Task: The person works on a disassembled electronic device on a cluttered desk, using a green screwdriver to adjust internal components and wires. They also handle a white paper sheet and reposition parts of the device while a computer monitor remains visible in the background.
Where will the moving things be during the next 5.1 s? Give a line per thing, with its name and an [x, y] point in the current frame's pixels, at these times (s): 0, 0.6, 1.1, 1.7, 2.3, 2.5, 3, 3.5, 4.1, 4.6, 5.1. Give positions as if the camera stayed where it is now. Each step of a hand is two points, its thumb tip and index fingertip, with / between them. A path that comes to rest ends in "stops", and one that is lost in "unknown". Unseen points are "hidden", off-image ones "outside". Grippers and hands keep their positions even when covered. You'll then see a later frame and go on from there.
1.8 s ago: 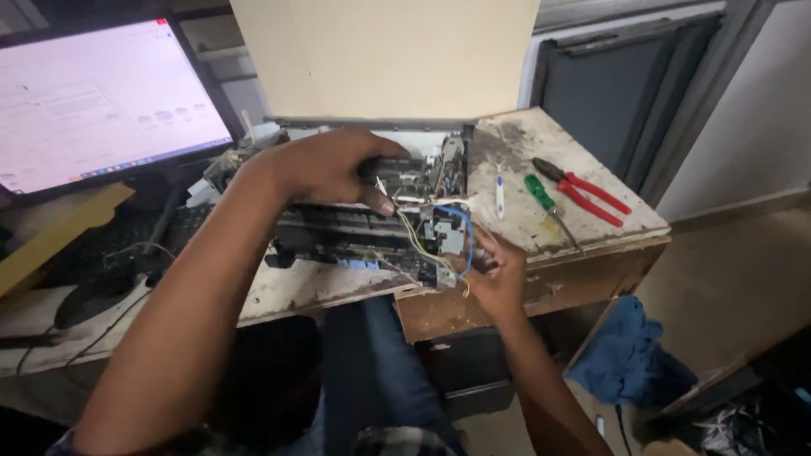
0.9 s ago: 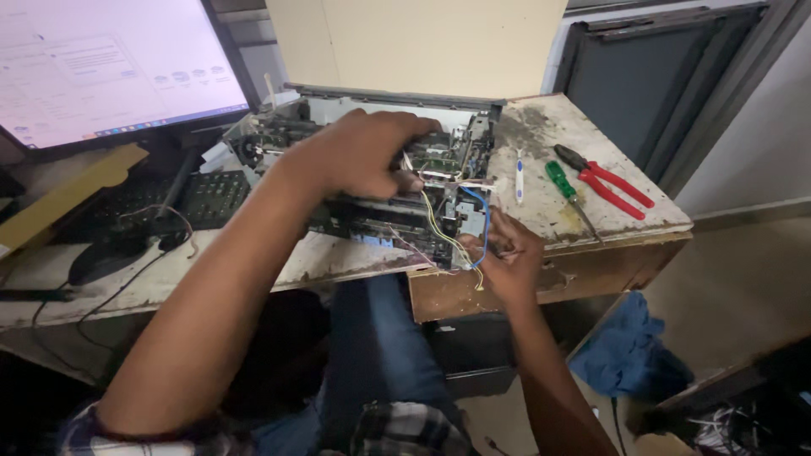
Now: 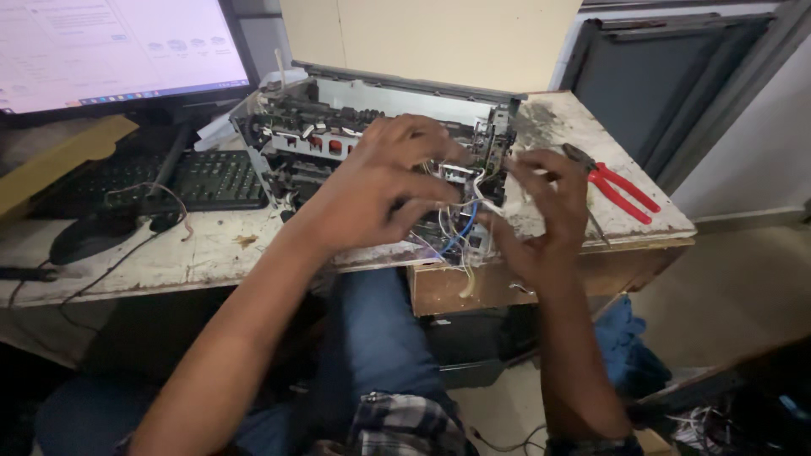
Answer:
left hand: [433, 207]/[455, 201] [457, 230]/[462, 227] [455, 211]/[466, 210] [455, 156]/[412, 189] [447, 181]/[425, 122] [445, 178]/[426, 124] [453, 178]/[423, 118] [450, 172]/[423, 127] [447, 175]/[430, 120] [452, 179]/[429, 118] [449, 179]/[421, 124]
right hand: [491, 216]/[511, 172] [496, 220]/[495, 199] [499, 217]/[519, 189] [478, 238]/[488, 232] [480, 211]/[503, 246] [483, 212]/[499, 239] [492, 218]/[504, 240] [516, 217]/[514, 233] [552, 117]/[526, 90] [525, 111]/[483, 118] [527, 112]/[488, 122]

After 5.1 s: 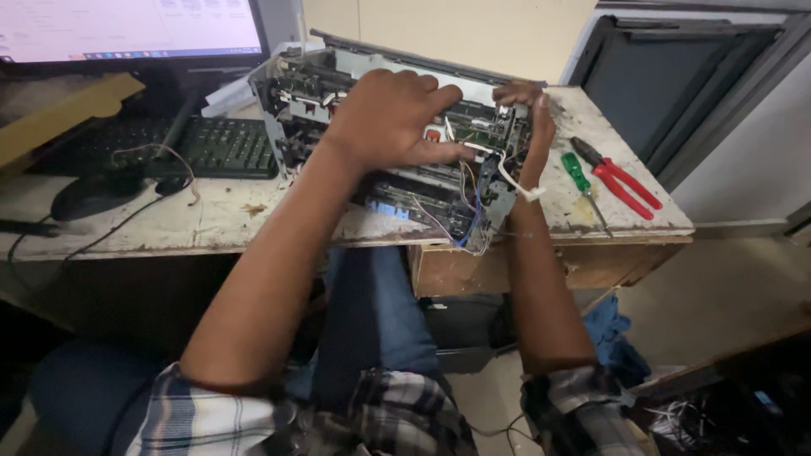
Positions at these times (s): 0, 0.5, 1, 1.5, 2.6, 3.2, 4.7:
disassembled printer chassis: [393, 137] [400, 136] [396, 142] [394, 138] [379, 39] [388, 42] [374, 71]
left hand: [469, 157]/[443, 102] [462, 92]/[450, 99] [467, 87]/[430, 112] [462, 91]/[442, 105] [433, 109]/[413, 76] [437, 134]/[402, 128] [318, 111]/[314, 104]
right hand: [546, 98]/[506, 106] [544, 97]/[505, 108] [547, 99]/[503, 108] [543, 93]/[502, 106] [527, 63]/[497, 65] [537, 76]/[514, 49] [561, 112]/[510, 74]

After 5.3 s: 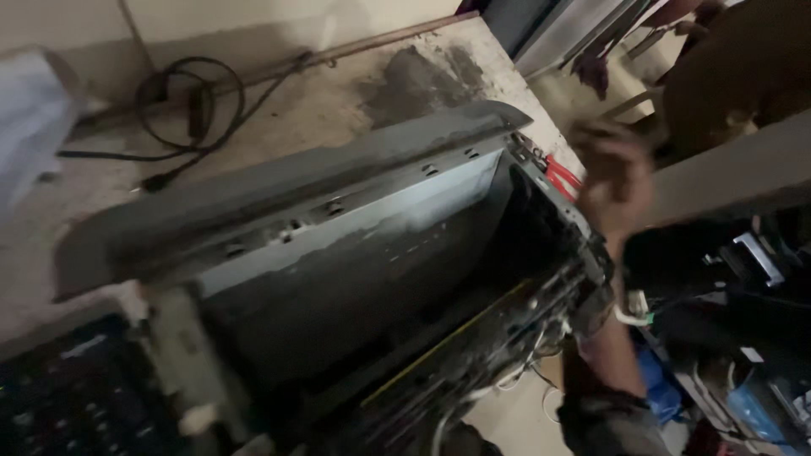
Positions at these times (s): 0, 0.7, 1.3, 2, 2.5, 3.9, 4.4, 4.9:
disassembled printer chassis: [367, 291] [385, 313] [425, 332] [449, 366] [448, 386] [422, 300] [362, 286] [453, 371]
left hand: [341, 410]/[326, 371] [224, 416]/[219, 385] outside outside outside unknown
right hand: [600, 154]/[601, 137] outside/[458, 389] outside/[460, 389] [439, 450]/[451, 345] outside/[487, 337] [466, 351]/[472, 333] [450, 371]/[463, 307] [603, 401]/[643, 388]

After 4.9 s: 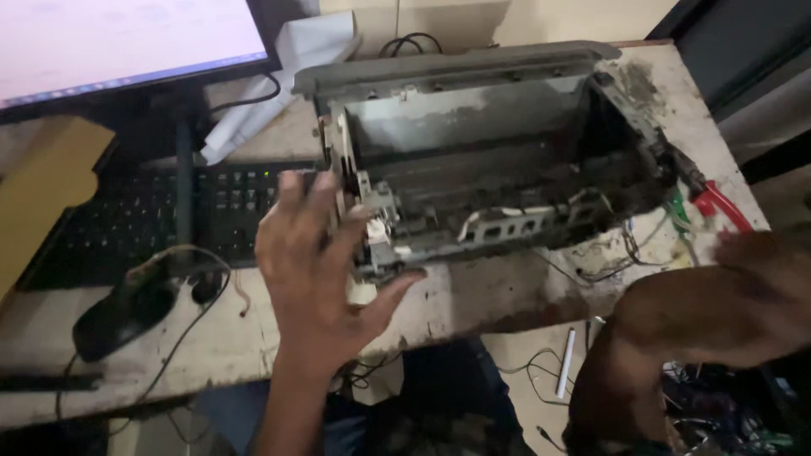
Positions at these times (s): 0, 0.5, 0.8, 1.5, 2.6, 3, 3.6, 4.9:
disassembled printer chassis: [488, 165] [496, 183] [497, 210] [493, 233] stops
green-handled screwdriver: [681, 222] [681, 222] [681, 222] [664, 186] [786, 223] outside [597, 299] [746, 223]
left hand: [424, 274]/[363, 201] [459, 263]/[453, 175] [455, 270]/[467, 186] [261, 357]/[257, 283] [272, 283]/[276, 268] [263, 290]/[268, 278] [417, 303]/[414, 292] [503, 317]/[489, 299]
right hand: [647, 336]/[686, 305] [605, 238]/[592, 228] [585, 240]/[601, 224] [672, 195]/[684, 168] [792, 249]/outside outside [633, 354]/[756, 341] [787, 300]/outside

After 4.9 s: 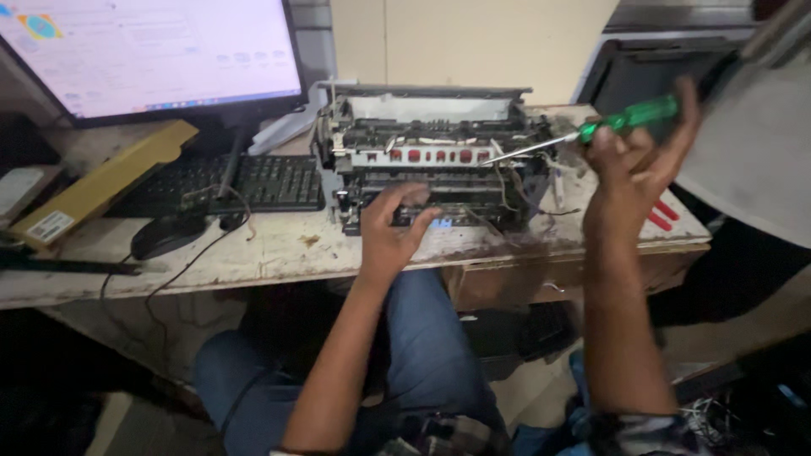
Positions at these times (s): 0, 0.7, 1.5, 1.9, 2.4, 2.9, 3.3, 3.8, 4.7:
green-handled screwdriver: [589, 132] [622, 53] [591, 56] [596, 56] [607, 54] [616, 61] [613, 60] [596, 65] [549, 90]
left hand: [435, 211]/[421, 188] [429, 224]/[429, 228] [431, 225]/[429, 227] [432, 225]/[430, 227] [474, 199]/[471, 186] [535, 163]/[532, 154] [545, 183]/[540, 175] [544, 189]/[534, 179] [532, 194]/[532, 186]
right hand: [599, 144]/[681, 104] [642, 48]/outside [608, 43]/outside [611, 43]/outside [624, 45]/outside [631, 49]/outside [623, 53]/[671, 0] [615, 57]/[636, 35] [550, 86]/[553, 19]

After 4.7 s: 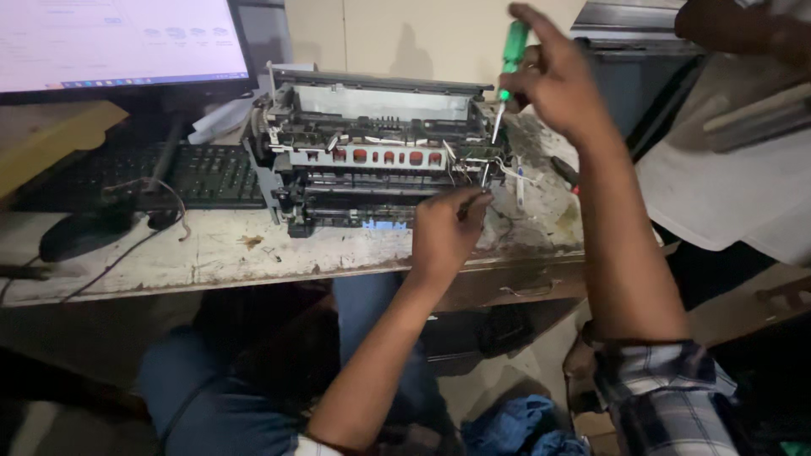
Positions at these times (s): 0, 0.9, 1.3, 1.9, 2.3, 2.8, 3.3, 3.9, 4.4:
green-handled screwdriver: [506, 89] [508, 92] [506, 94] [510, 95] [510, 96] [511, 93] [519, 70] [523, 75] [528, 81]
right hand: [506, 85]/[510, 12] [506, 79]/[513, 15] [507, 83]/[516, 10] [512, 85]/[524, 16] [510, 85]/[520, 16] [512, 80]/[525, 7] [521, 57]/outside [530, 60]/outside [533, 62]/outside

